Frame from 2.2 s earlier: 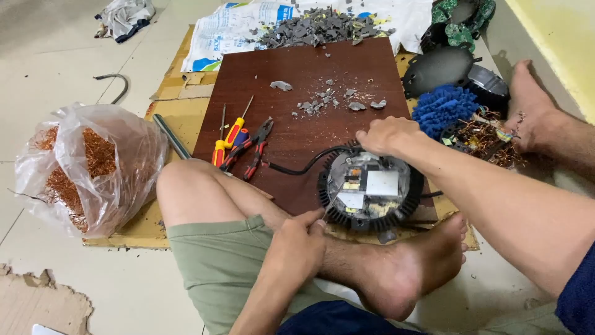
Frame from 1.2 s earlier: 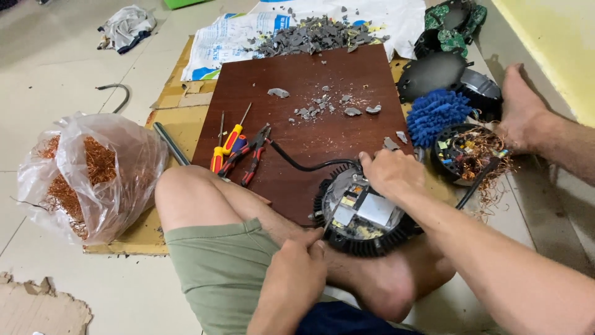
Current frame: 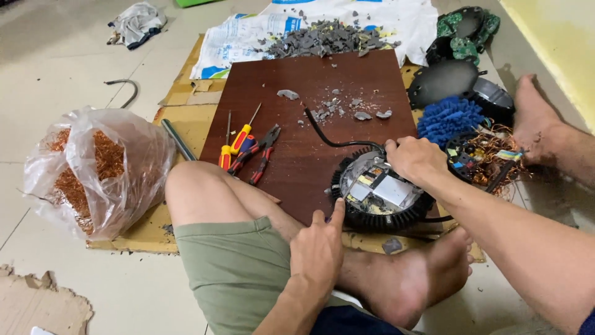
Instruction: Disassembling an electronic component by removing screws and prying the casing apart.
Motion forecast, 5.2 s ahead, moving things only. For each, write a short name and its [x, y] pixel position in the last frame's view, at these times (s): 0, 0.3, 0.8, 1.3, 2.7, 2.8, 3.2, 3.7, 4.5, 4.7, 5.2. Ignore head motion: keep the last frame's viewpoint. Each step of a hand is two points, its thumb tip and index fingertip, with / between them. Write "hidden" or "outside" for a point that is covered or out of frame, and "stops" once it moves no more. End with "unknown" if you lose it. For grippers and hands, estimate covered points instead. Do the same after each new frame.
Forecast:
round black finned electronic housing: [381, 191] [383, 192] [383, 190] [389, 191] [393, 206] [394, 204] [392, 205] [401, 204] [403, 196] [408, 196] [402, 197]
metal prying screwdriver: [342, 199] [347, 200] [340, 194] [331, 195] [333, 194] [326, 189] [342, 204] [350, 204] [351, 196] [357, 200] [359, 206]
left hand: [330, 234]/[338, 199] [343, 211]/[345, 206] [325, 216]/[330, 214] [314, 210]/[325, 203] [326, 211]/[327, 202] [319, 207]/[320, 199] [323, 230]/[330, 225] [332, 236]/[338, 224] [337, 231]/[340, 201] [342, 221]/[351, 209] [340, 219]/[352, 212]
right hand: [393, 142]/[401, 153] [385, 143]/[395, 149] [385, 142]/[395, 150] [377, 146]/[387, 151] [380, 155]/[394, 165] [380, 153]/[396, 163] [380, 151]/[396, 162] [390, 158]/[399, 166] [391, 144]/[400, 152] [391, 144]/[401, 147] [388, 143]/[395, 150]

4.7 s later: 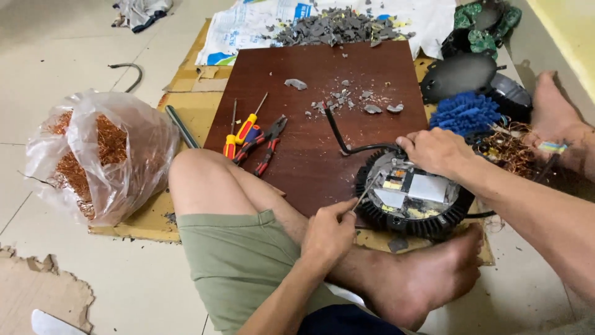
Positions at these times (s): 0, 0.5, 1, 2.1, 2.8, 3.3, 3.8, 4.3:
round black finned electronic housing: [413, 192] [408, 193] [406, 195] [403, 189] [403, 199] [405, 201] [410, 199] [410, 198]
metal prying screwdriver: [363, 195] [365, 201] [363, 198] hidden [356, 190] [352, 188] [353, 182] [353, 179]
left hand: [347, 216]/[356, 204] [345, 214]/[357, 207] [349, 204]/[359, 197] [360, 199]/[360, 196] [335, 204]/[344, 201] [319, 211]/[337, 208] [323, 199]/[338, 193] [327, 196]/[340, 187]
right hand: [398, 138]/[407, 143] [395, 138]/[401, 145] [404, 135]/[415, 155] [411, 141]/[423, 156] [389, 144]/[402, 155] [388, 144]/[402, 159] [390, 148]/[398, 157] [394, 147]/[407, 163]

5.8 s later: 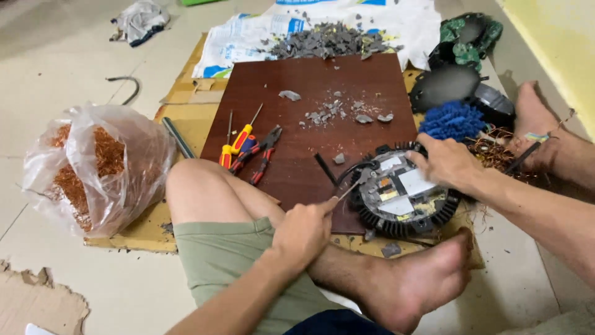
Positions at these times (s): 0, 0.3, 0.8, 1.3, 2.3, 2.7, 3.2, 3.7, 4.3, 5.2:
metal prying screwdriver: [347, 193] [344, 196] [355, 194] [357, 193] [348, 199] [360, 201] [359, 197] [356, 203] [364, 206] hidden
flat grey potting shard: hidden hidden hidden hidden [383, 125] [396, 124] stops
left hand: [322, 217]/[337, 206] [327, 216]/[338, 204] [333, 220]/[346, 203] [343, 227]/[350, 209] [338, 222]/[341, 210] [343, 231]/[349, 216] [344, 221]/[350, 212] [332, 212]/[345, 211] [344, 220]/[353, 216] [347, 215]/[336, 212]
right hand: [410, 157]/[417, 149] [409, 151]/[417, 149] [415, 146]/[422, 144] [396, 161]/[409, 146] [374, 130]/[376, 129] [400, 146]/[411, 135] [397, 147]/[410, 139] [394, 153]/[404, 143] [390, 155]/[400, 147] [388, 159]/[399, 150]

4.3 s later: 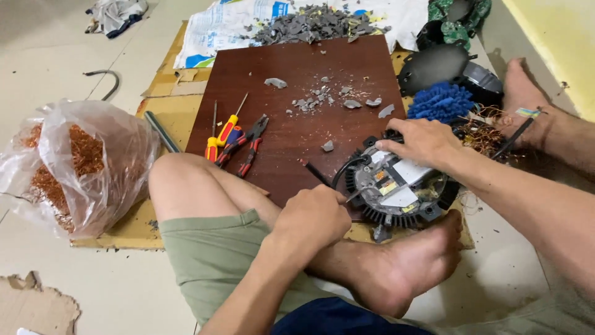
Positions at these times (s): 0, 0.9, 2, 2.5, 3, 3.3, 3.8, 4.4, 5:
metal prying screwdriver: [354, 195] hidden [349, 193] [344, 191] [344, 198] [344, 198] [342, 199] [346, 197] [348, 199]
dark grey potting chunk: hidden hidden [357, 164] [357, 164] [358, 164] [363, 142] hidden hidden hidden
left hand: [334, 210]/[343, 205] [337, 205]/[326, 202] [339, 212]/[347, 202] [335, 214]/[338, 199] [336, 214]/[339, 206] [336, 215]/[338, 211] [338, 218]/[338, 215] [335, 226]/[339, 212] [333, 214]/[339, 207]
right hand: [381, 143]/[390, 134] [378, 147]/[390, 137] [383, 141]/[395, 132] [384, 135]/[396, 112] [356, 169]/[363, 160] [364, 134]/[369, 140] [394, 81]/[400, 84] [402, 119]/[411, 125] [406, 121]/[415, 129]

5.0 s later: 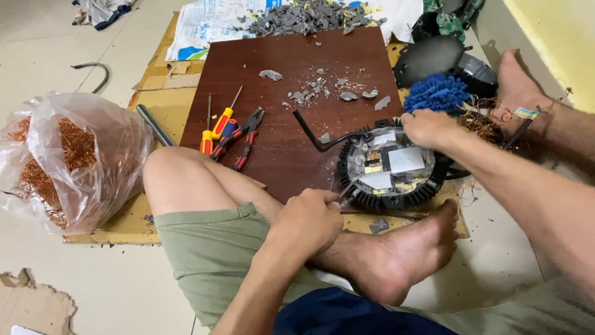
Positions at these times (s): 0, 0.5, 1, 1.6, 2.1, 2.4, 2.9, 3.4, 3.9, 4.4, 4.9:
metal prying screwdriver: [345, 192] [344, 196] [359, 177] [342, 184] [348, 188] [352, 189] [358, 176] [361, 180] [359, 181] [363, 180] [353, 161]
left hand: [330, 207]/[336, 201] [332, 208]/[333, 201] [358, 212]/[355, 200] [318, 205]/[332, 196] [335, 201]/[345, 194] [349, 205]/[355, 198] [355, 197]/[362, 191] [361, 196]/[356, 190] [355, 194]/[359, 185] [355, 195]/[361, 184] [355, 177]/[349, 170]
right hand: [403, 113]/[412, 121] [380, 127]/[395, 131] [391, 123]/[406, 129] [382, 126]/[398, 125] [379, 128]/[394, 128] [379, 126]/[395, 124] [379, 127]/[398, 124] [381, 122]/[401, 122] [388, 119]/[409, 132] [392, 118]/[410, 129] [390, 121]/[410, 127]

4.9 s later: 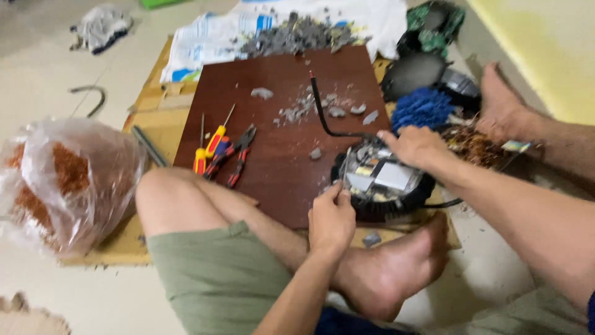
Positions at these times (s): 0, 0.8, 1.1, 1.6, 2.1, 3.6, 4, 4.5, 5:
metal prying screwdriver: [342, 175] [334, 194] [333, 192] [338, 190] [342, 189] hidden hidden hidden hidden
small grey potting chunk: hidden [361, 159] [375, 100] [320, 89] [320, 89] [320, 89] [320, 89] [320, 89] hidden
left hand: [344, 191]/[339, 184] [323, 217]/[329, 208] [320, 222]/[326, 209] [327, 220]/[330, 201] [340, 221]/[337, 207] [352, 206]/[352, 204] [334, 200]/[336, 197] [344, 204]/[339, 202] [350, 210]/[349, 207]
right hand: [378, 135]/[397, 139] [361, 160]/[375, 152] [365, 104]/[377, 104] [381, 132]/[390, 129] [380, 128]/[389, 127] [381, 132]/[391, 130] [391, 130]/[400, 137] [381, 137]/[386, 140] [385, 136]/[394, 140]

